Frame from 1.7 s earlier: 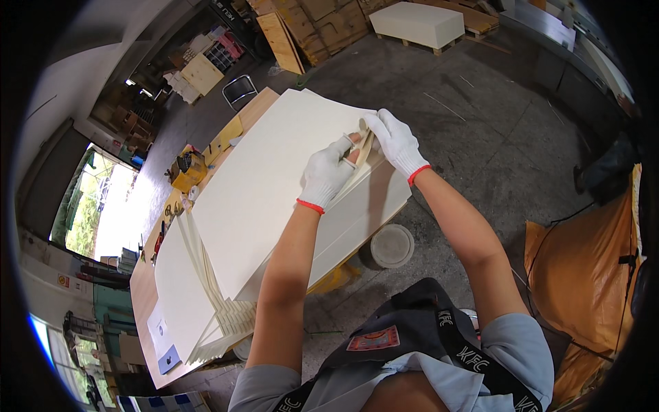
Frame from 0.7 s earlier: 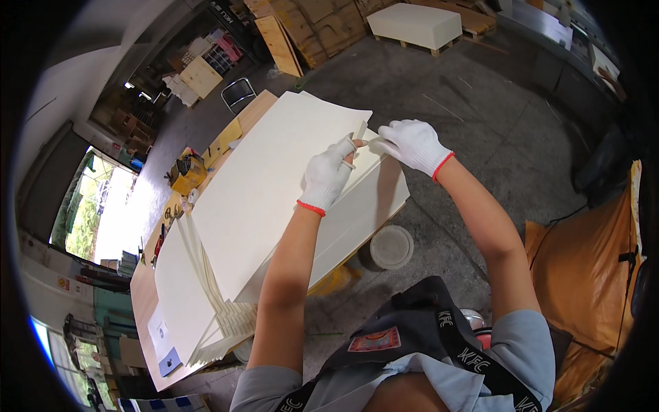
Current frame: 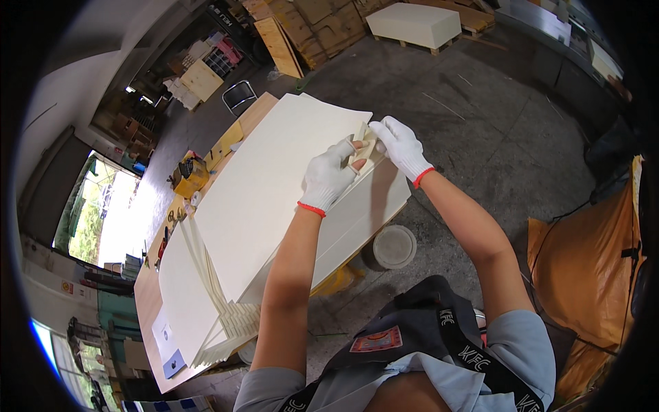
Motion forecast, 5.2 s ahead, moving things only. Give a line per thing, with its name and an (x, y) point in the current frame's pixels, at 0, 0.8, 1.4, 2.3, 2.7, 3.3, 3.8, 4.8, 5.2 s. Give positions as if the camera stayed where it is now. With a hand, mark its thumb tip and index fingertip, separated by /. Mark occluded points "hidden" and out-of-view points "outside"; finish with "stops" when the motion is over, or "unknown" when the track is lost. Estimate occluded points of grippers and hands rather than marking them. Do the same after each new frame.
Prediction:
bundle of large white paper sheets: (267, 184) (265, 181) (266, 180) (265, 180) (266, 180) (266, 180) (269, 182) (298, 232) (188, 283)
left hand: (363, 163)/(358, 145) (353, 149)/(346, 136) (359, 160)/(352, 142) (356, 154)/(353, 140) (365, 160)/(360, 144) (356, 155)/(359, 145) (359, 161)/(352, 134) (281, 286)/(283, 275) (199, 354)/(193, 342)
right hand: (373, 124)/(378, 140) (374, 148)/(387, 140) (368, 123)/(375, 133) (368, 124)/(375, 131) (370, 123)/(377, 130) (373, 119)/(376, 133) (369, 125)/(359, 135) (418, 201)/(410, 199) (259, 211)/(238, 195)

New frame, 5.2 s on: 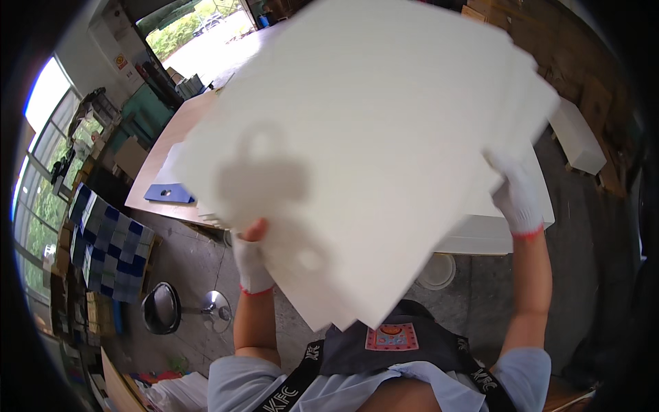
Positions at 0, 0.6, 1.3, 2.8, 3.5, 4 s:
bundle of large white paper sheets: (360, 149) (270, 149) (277, 142) stops
bundle of large white paper sheets: hidden (456, 164) (456, 164) (456, 164) (445, 150) (445, 149)
left hand: (262, 221)/(263, 201) (242, 194)/(246, 190) (386, 188)/(391, 160) (514, 174)/(519, 167) (518, 194)/(522, 184) (521, 202)/(522, 183)
right hand: (488, 170)/(486, 142) (303, 168)/(308, 178) (547, 232)/(557, 218) (537, 215)/(540, 227) (551, 181)/(540, 192) (551, 187)/(540, 195)

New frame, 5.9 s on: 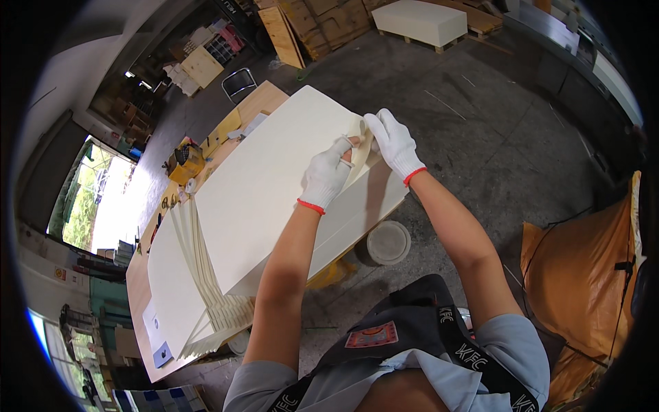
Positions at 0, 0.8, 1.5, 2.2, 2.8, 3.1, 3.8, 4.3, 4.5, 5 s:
left hand: (356, 155)/(350, 140) (362, 164)/(365, 140) (356, 153)/(351, 137) (356, 153)/(352, 136) (356, 152)/(355, 138) (363, 156)/(358, 139) (365, 159)/(361, 139) (360, 167)/(357, 149) (358, 156)/(351, 143) (359, 157)/(354, 140)
right hand: (370, 116)/(377, 129) (385, 131)/(400, 135) (367, 119)/(369, 128) (371, 119)/(374, 128) (372, 119)/(374, 130) (373, 118)/(374, 131) (375, 118)/(378, 132) (380, 145)/(395, 144) (378, 147)/(393, 139) (372, 121)/(372, 128)

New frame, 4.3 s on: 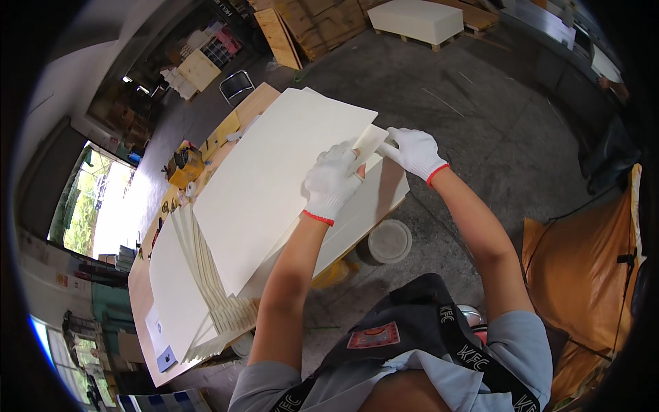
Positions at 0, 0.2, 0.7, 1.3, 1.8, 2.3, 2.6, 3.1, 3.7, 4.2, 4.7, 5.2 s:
bundle of large white paper sheets: (268, 177) (264, 177) (264, 175) (263, 176) (263, 176) (264, 175) (264, 175) (264, 176) (262, 178) (279, 192) (290, 234) (140, 271)
left hand: (359, 167)/(356, 149) (356, 155)/(349, 143) (358, 157)/(353, 140) (357, 155)/(354, 140) (356, 154)/(355, 140) (360, 157)/(361, 142) (356, 154)/(363, 146) (364, 161)/(361, 146) (359, 162)/(358, 143) (280, 273)/(293, 263) (271, 295)/(269, 284) (159, 348)/(158, 334)
right hand: (379, 144)/(394, 142) (376, 146)/(391, 138) (370, 121)/(370, 127) (371, 121)/(372, 126) (372, 121)/(373, 126) (372, 121)/(375, 128) (383, 146)/(395, 140) (376, 126)/(382, 142) (375, 124)/(374, 124) (322, 200)/(315, 196) (400, 213)/(390, 198) (178, 296)/(178, 278)

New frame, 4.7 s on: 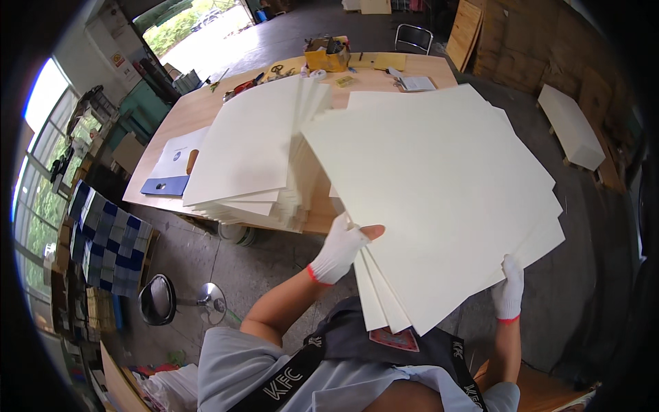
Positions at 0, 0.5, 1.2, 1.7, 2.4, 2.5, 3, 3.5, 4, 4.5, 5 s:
bundle of large white paper sheets: (438, 196) (243, 93) (249, 139) stops
red and black swivel stool: (476, 378) (476, 378) (476, 378) (476, 378) (476, 378) (485, 372) (439, 390) (418, 374) (412, 320) hidden hidden
left hand: (377, 226)/(376, 215) (194, 176)/(207, 162) (220, 207)/(224, 194) outside outside outside (506, 387)/outside (354, 290)/(360, 293) (355, 285)/(364, 287) (387, 283)/(394, 282) (442, 266)/(450, 261)
right hand: (507, 255)/(504, 239) (289, 148)/(295, 133) (304, 191)/(299, 193) (446, 299)/(444, 297) (434, 369)/(442, 368) (446, 390)/(452, 390) (378, 380)/(385, 374) (380, 360)/(391, 356) (409, 343)/(417, 339) (429, 343)/(431, 342) (479, 277)/(477, 277)

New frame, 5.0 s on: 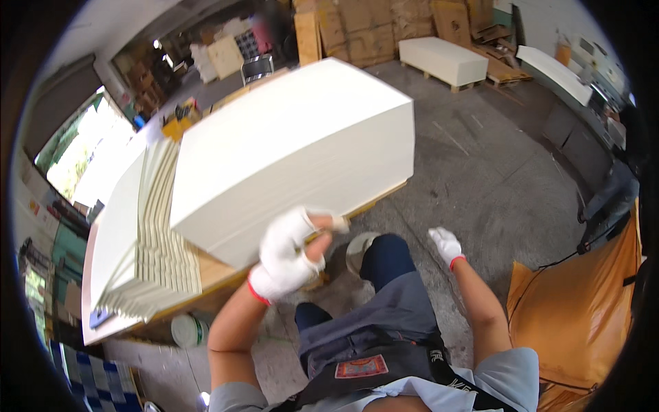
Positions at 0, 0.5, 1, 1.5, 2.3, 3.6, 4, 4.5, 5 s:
bundle of large white paper sheets: (278, 129) (278, 129) (277, 119) (279, 116) (277, 115) (279, 115) (280, 115) (279, 115) (272, 118)
left hand: (330, 232)/(339, 220) (356, 105)/(358, 97) (364, 103)/(367, 90) (372, 106)/(367, 86) (364, 96)/(371, 80) (376, 102)/(374, 86) (378, 107)/(378, 93) (373, 114)/(382, 89) (370, 100)/(370, 85)
right hand: (433, 233)/(433, 235) (397, 96)/(419, 106) (391, 55)/(395, 83) (405, 63)/(401, 79) (401, 65)/(401, 80) (402, 65)/(402, 83) (400, 66)/(402, 86) (412, 70)/(419, 85) (395, 95)/(412, 98)

